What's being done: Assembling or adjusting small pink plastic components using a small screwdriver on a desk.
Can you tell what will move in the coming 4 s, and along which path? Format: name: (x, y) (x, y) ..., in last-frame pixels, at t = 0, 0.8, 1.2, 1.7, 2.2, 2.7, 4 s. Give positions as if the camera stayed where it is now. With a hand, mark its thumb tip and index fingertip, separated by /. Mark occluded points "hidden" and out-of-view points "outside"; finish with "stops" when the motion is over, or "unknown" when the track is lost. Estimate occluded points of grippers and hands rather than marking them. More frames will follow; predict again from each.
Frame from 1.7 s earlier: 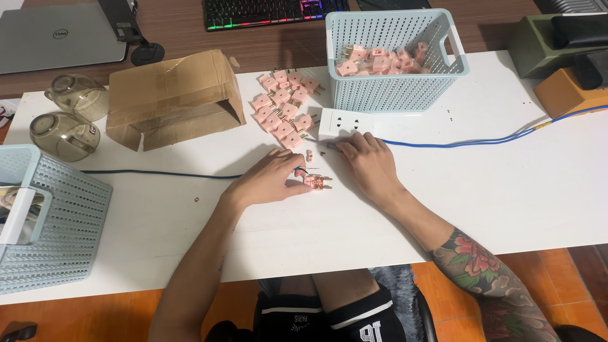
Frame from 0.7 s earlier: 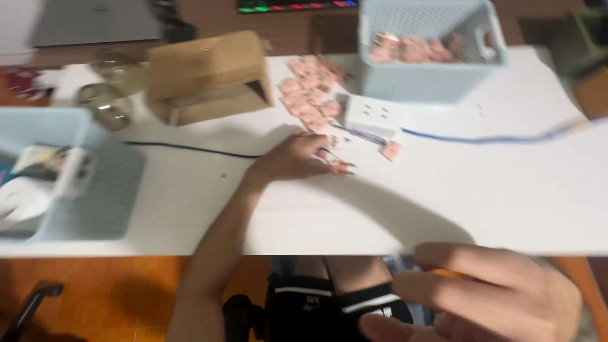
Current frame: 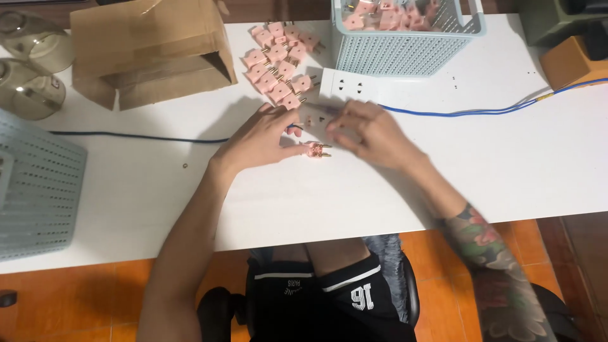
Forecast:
dark blue cable: (171, 139) (180, 139) (178, 141) (179, 141) (179, 142) (175, 146) (189, 145)
brass plug pin: (326, 145) (326, 144) (322, 137) (316, 127) (317, 124) (313, 121) (311, 118)
left hand: (306, 154)/(288, 136) (311, 165)/(301, 148) (310, 162)/(303, 144) (311, 128)/(296, 127) (312, 128)/(292, 128) (308, 119)/(283, 116) (306, 120)/(277, 115)
right hand: (327, 135)/(329, 125) (325, 147)/(329, 141) (326, 147)/(327, 141) (319, 133)/(320, 128) (321, 136)/(323, 130) (315, 129)/(313, 119) (517, 267)/(512, 261)

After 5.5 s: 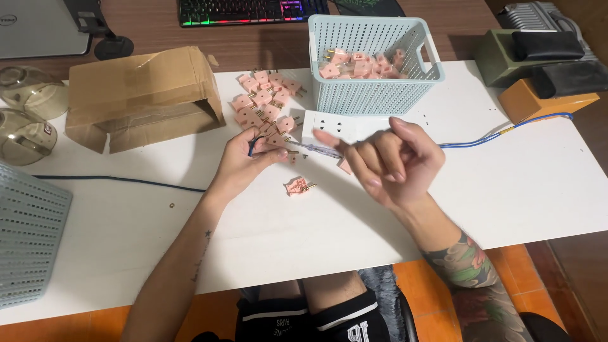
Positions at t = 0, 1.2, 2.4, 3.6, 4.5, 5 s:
brass plug pin: (292, 152) (296, 153) (296, 157) (297, 157) (298, 156) (311, 145)
left hand: (286, 153)/(253, 150) (289, 152)/(262, 149) (290, 157)/(271, 162) (287, 155)/(270, 160) (286, 155)/(269, 160) (300, 188)/(283, 164)
right hand: (390, 121)/(400, 177) (313, 147)/(327, 126) (301, 160)/(297, 154) (296, 162)/(296, 154) (295, 163)/(296, 155) (312, 146)/(313, 141)

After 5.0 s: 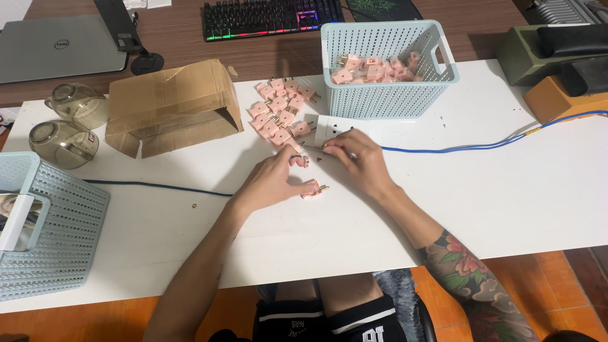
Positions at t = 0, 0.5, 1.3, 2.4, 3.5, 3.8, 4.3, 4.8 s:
brass plug pin: (324, 148) (327, 145) (319, 156) (319, 156) (314, 164) (313, 166) (315, 176) (316, 176)
left hand: (313, 189)/(297, 167) (310, 199)/(301, 180) (297, 162)/(289, 169) (299, 161)/(293, 169) (302, 167)/(296, 177) (303, 170)/(296, 177) (309, 204)/(305, 170) (307, 196)/(309, 166)
right hand: (325, 149)/(325, 144) (329, 146)/(329, 142) (321, 156)/(320, 151) (320, 156)/(320, 152) (315, 166)/(314, 161) (314, 168)/(313, 162) (316, 179)/(317, 172) (315, 178)/(316, 172)

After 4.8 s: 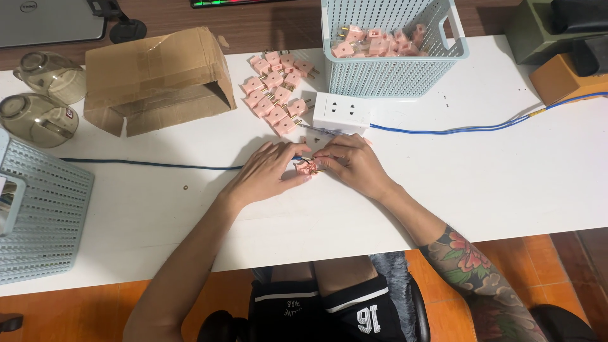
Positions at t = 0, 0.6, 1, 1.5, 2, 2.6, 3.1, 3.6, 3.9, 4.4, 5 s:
left hand: (305, 179)/(308, 148) (305, 179)/(307, 150) (305, 182)/(307, 152) (303, 181)/(308, 153) (298, 176)/(305, 158) (296, 177)/(300, 165) (297, 177)/(304, 158) (298, 177)/(306, 158) (298, 178)/(307, 161) (298, 178)/(303, 171) (302, 176)/(307, 168)

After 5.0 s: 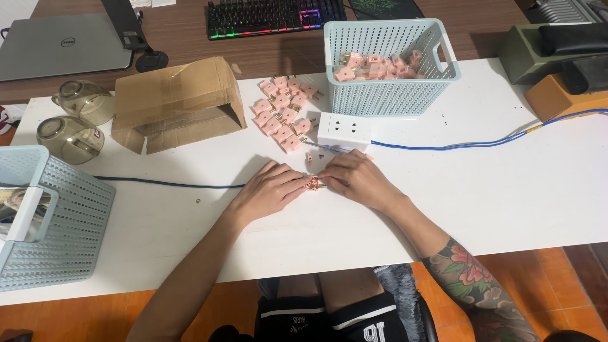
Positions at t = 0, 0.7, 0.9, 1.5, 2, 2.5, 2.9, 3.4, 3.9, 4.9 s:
small clear-handled screwdriver: (330, 147) (330, 149) (330, 150) (337, 134) (330, 145) (323, 156) (321, 156) stops
right hand: (323, 180)/(322, 176) (345, 158)/(345, 151) (348, 158)/(348, 151) (341, 135)/(345, 126) (338, 141)/(329, 121) (328, 152)/(317, 134) (323, 156)/(315, 138) (323, 157)/(314, 140) (324, 157)/(317, 139) (322, 162)/(316, 141)

